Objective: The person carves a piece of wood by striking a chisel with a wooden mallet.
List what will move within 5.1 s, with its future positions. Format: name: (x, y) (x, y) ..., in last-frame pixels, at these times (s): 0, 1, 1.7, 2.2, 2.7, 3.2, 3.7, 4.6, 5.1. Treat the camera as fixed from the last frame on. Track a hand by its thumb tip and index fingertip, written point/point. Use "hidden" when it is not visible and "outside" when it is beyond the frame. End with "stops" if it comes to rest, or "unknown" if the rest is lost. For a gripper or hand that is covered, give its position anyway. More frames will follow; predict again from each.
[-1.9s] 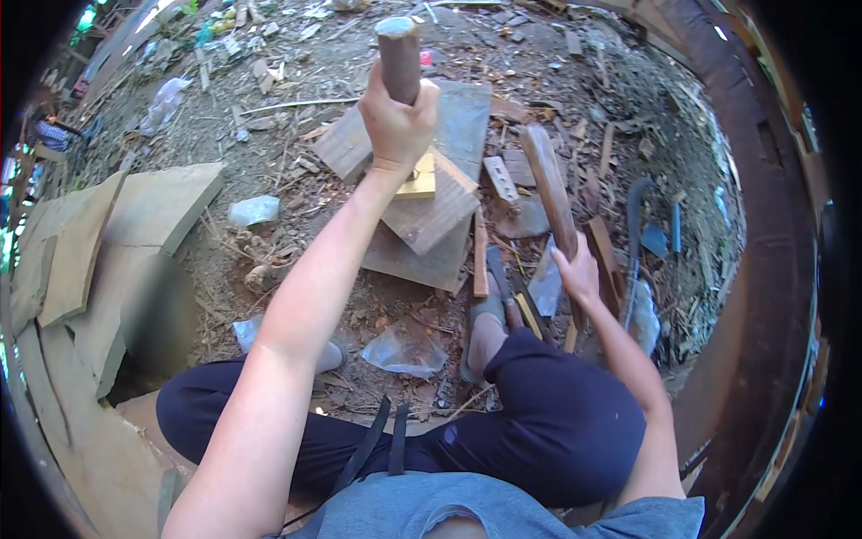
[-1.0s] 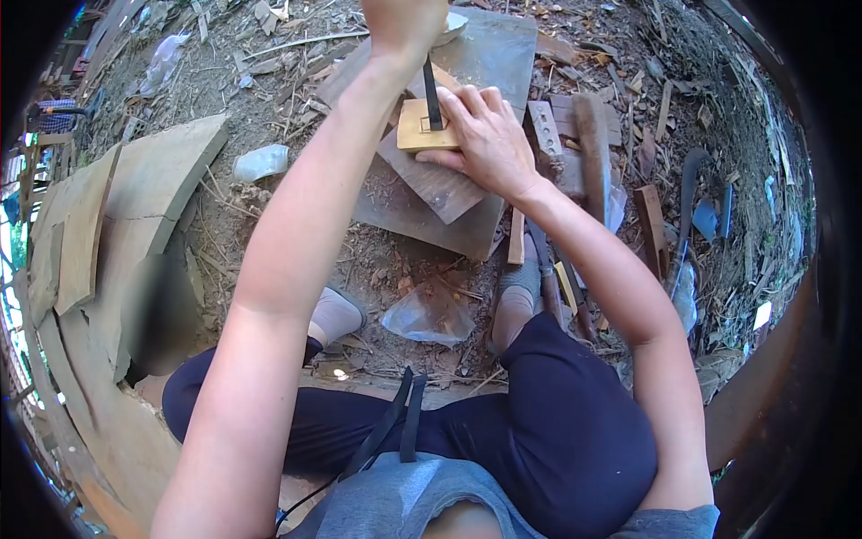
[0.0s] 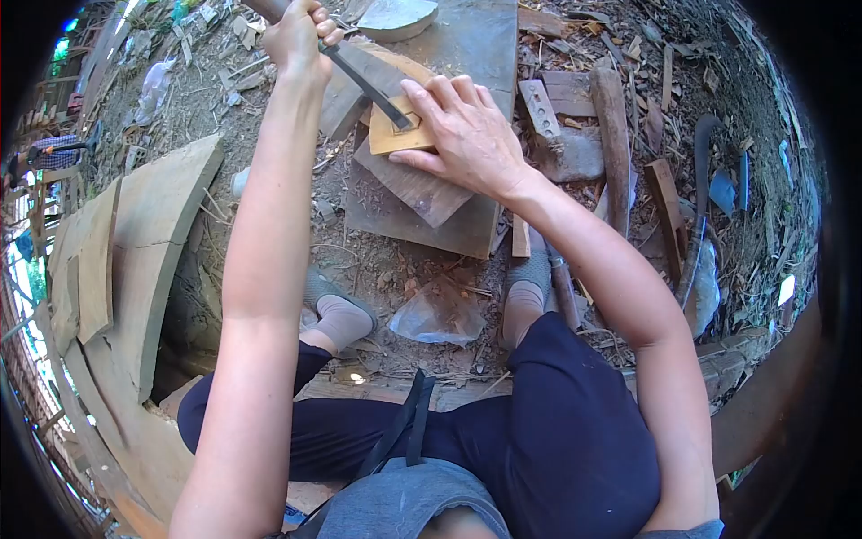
wooden-handled chisel: (327, 51) (267, 109) (289, 81) (287, 78) (322, 64) (318, 61) (324, 59) (274, 53) (285, 34)
long wooden club mallet: (617, 154) (617, 154) (617, 154) (617, 154) (617, 154) (617, 154) (617, 154) (623, 125) hidden
left hand: (309, 3)/(299, 11) (229, 61)/(225, 76) (234, 38)/(222, 51) (236, 36)/(210, 55) outside/(238, 4) outside/(240, 5) outside (263, 8)/(214, 25) (308, 2)/(253, 14)
right hand: (399, 156)/(411, 84) (434, 154)/(383, 96) (397, 178)/(419, 84) (400, 177)/(420, 85) (394, 175)/(418, 82) (390, 173)/(418, 80) (390, 179)/(421, 83) (605, 132)/(622, 90) unknown

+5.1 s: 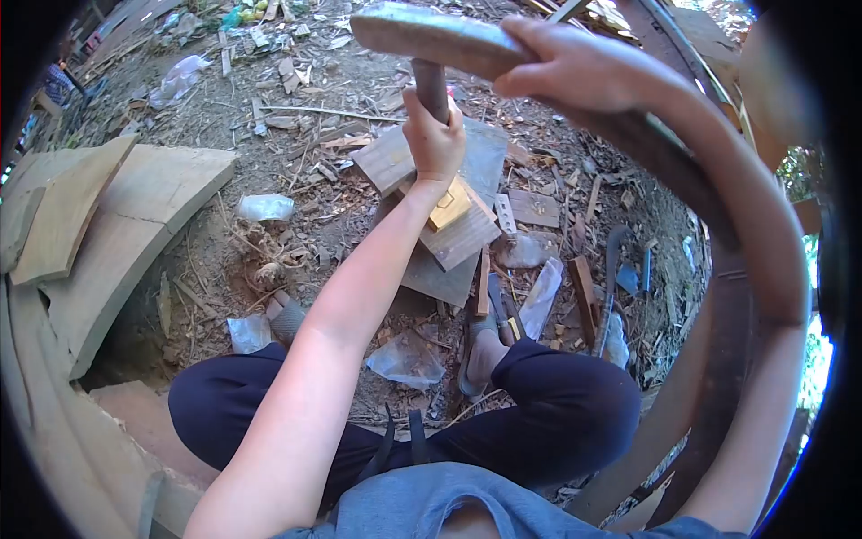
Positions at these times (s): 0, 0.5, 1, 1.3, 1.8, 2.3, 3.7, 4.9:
wooden-handled chisel: (435, 115) (446, 120) (442, 129) (436, 132) (413, 129) (389, 135) (391, 217) (420, 162)
long wooden club mallet: (593, 101) (615, 124) (542, 242) (538, 233) stops
left hand: (456, 106)/(427, 91) (464, 109)/(440, 95) (454, 102)/(434, 84) (443, 100)/(420, 80) (414, 87)/(396, 74) (389, 104)/(381, 105) (441, 218)/(422, 191) (463, 155)/(446, 150)
right hand: (497, 82)/(504, 42) (540, 90)/(542, 60) (525, 221)/(550, 203) (417, 217)/(461, 172) (422, 217)/(457, 172) (421, 221)/(460, 172) (448, 200)/(449, 194) (456, 226)/(464, 176)

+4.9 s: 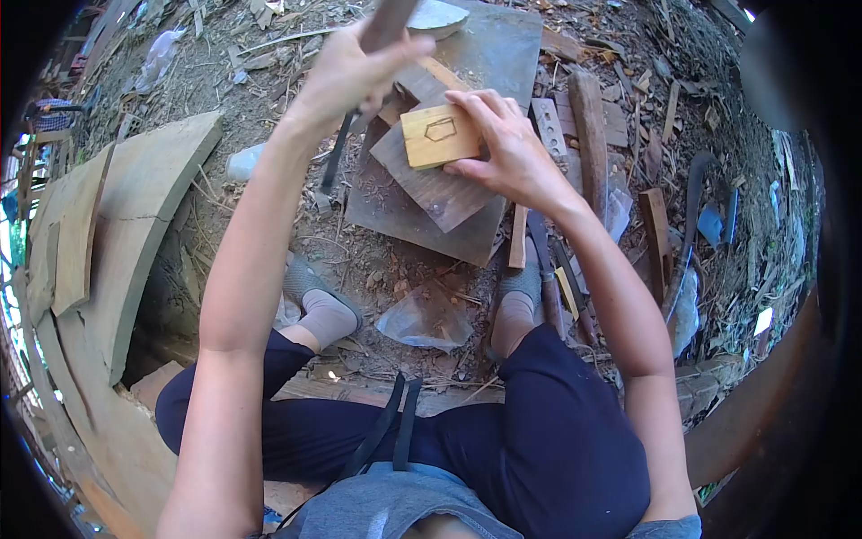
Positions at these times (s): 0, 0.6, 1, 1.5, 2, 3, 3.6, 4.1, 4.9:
wooden-handled chisel: (361, 84) (377, 37) (388, 41) (385, 44) (404, 39) (415, 9) (422, 4) (404, 10) (418, 14)
long wooden club mallet: (594, 159) (594, 159) (594, 159) (594, 159) (596, 162) hidden (652, 106) (610, 153) (610, 153)
left hand: (431, 56)/(407, 53) outside outside outside outside outside outside outside outside
right hand: (456, 162)/(456, 86) (450, 162)/(455, 99) (449, 163)/(455, 99) (450, 159)/(452, 95) (582, 165)/(614, 152) unknown

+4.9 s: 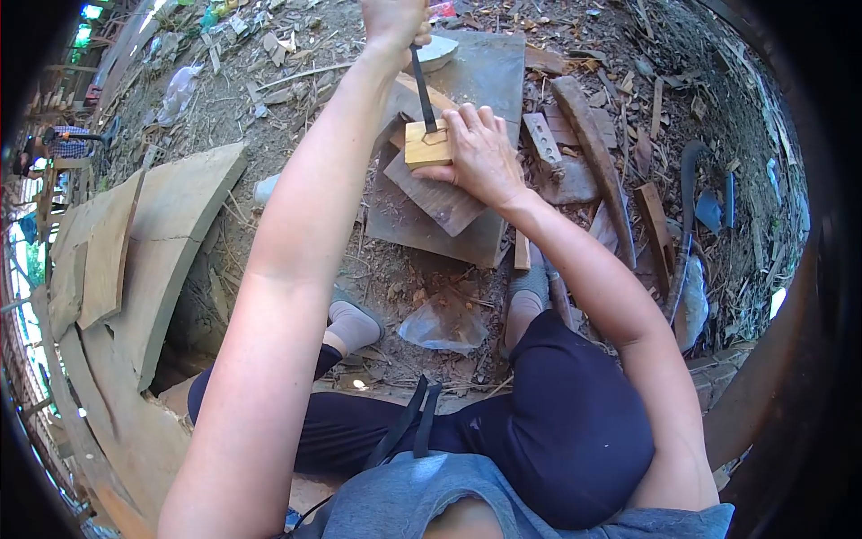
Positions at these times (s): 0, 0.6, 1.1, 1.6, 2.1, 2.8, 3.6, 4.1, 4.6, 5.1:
wooden-handled chisel: (412, 51) (416, 54) (378, 90) (400, 143) (401, 149) (353, 80) (387, 60) (395, 66) (392, 36) (397, 39)
left hand: outside/(418, 3) (436, 20)/(430, 21) (396, 44)/(385, 50) (440, 173)/(407, 121) (441, 165)/(411, 125) outside/(338, 29) outside/(368, 10) outside/(387, 16) (423, 7)/(414, 20) (426, 15)/(418, 33)
right hand: (419, 176)/(446, 121) (424, 179)/(450, 122) (419, 179)/(449, 114) (449, 136)/(444, 124) (445, 133)/(445, 120) (441, 169)/(455, 109) (441, 169)/(456, 109) (458, 127)/(471, 95) (592, 182)/(607, 159) unknown

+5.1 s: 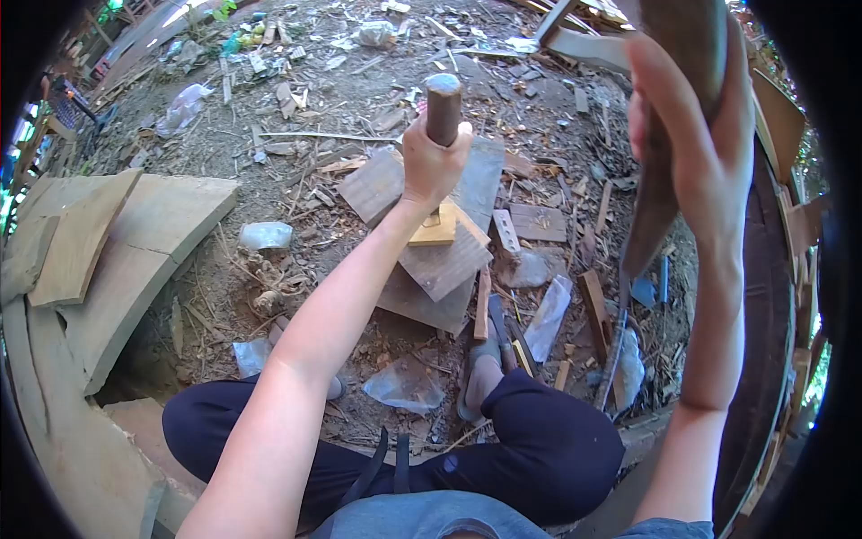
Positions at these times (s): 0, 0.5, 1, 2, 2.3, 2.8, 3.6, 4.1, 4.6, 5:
wooden-handled chisel: (439, 137) (441, 142) (437, 142) (431, 151) (422, 150) (426, 159) (393, 162) (405, 163) (433, 159) (425, 152)
long wooden club mallet: (677, 94) (615, 110) (553, 255) (540, 247) stops
left hand: (464, 125)/(456, 137) (464, 128)/(454, 138) (458, 127)/(452, 141) (445, 98)/(441, 110) (435, 111)/(431, 116) (446, 128)/(442, 127) (396, 112)/(386, 124) (407, 111)/(399, 125) (454, 131)/(445, 137) (444, 133)/(437, 139)
right hand: (627, 69)/(639, 2) (540, 100)/(525, 32) (541, 258)/(561, 229) (408, 248)/(443, 209) (407, 249)/(446, 203) (407, 252)/(448, 192) (408, 251)/(451, 189) (407, 251)/(450, 194) (432, 225)/(461, 186) (530, 284)/(552, 259)

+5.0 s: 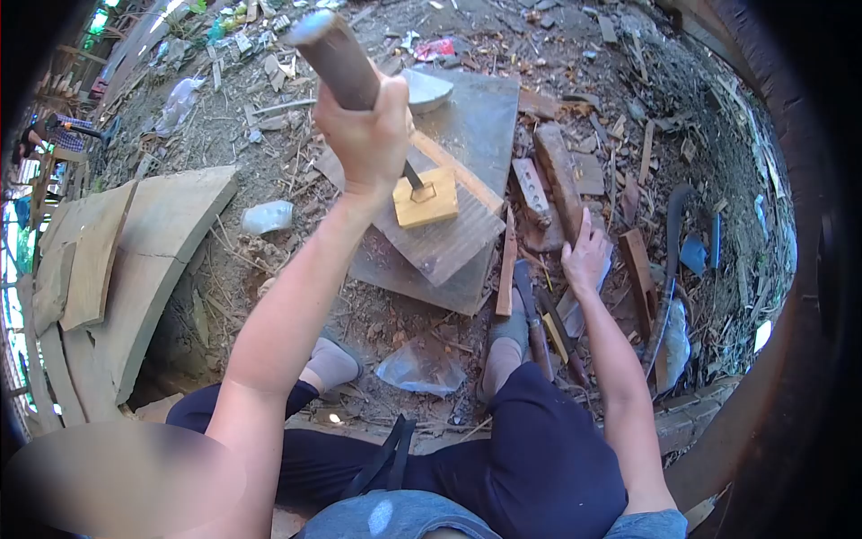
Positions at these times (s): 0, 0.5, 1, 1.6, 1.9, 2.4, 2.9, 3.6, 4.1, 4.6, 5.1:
wooden-handled chisel: (370, 110) (386, 118) (390, 114) (382, 120) (378, 122) (374, 118) (381, 114) (399, 118) (388, 119) (366, 125) (371, 135)
long wooden club mallet: (571, 209) (640, 170) hidden (585, 207) (567, 217) (567, 217) (567, 217) (567, 217) (567, 217) (567, 217) (574, 218)
left hand: (395, 80)/(383, 89) (410, 101)/(396, 79) (416, 101)/(404, 83) (412, 99)/(401, 112) (414, 94)/(399, 101) (388, 67)/(372, 75) (386, 70)/(379, 74) (430, 78)/(417, 80) (401, 43)/(391, 61) (366, 61)/(351, 74) (389, 89)/(369, 101)
right hand: (562, 247)/(588, 217) (613, 207)/(634, 118) outside (571, 225)/(600, 188) (515, 221)/(563, 168) (405, 227)/(440, 166) (406, 230)/(441, 162) (404, 233)/(448, 154) (415, 243)/(449, 155) (415, 242)/(452, 156) (563, 212)/(596, 199)

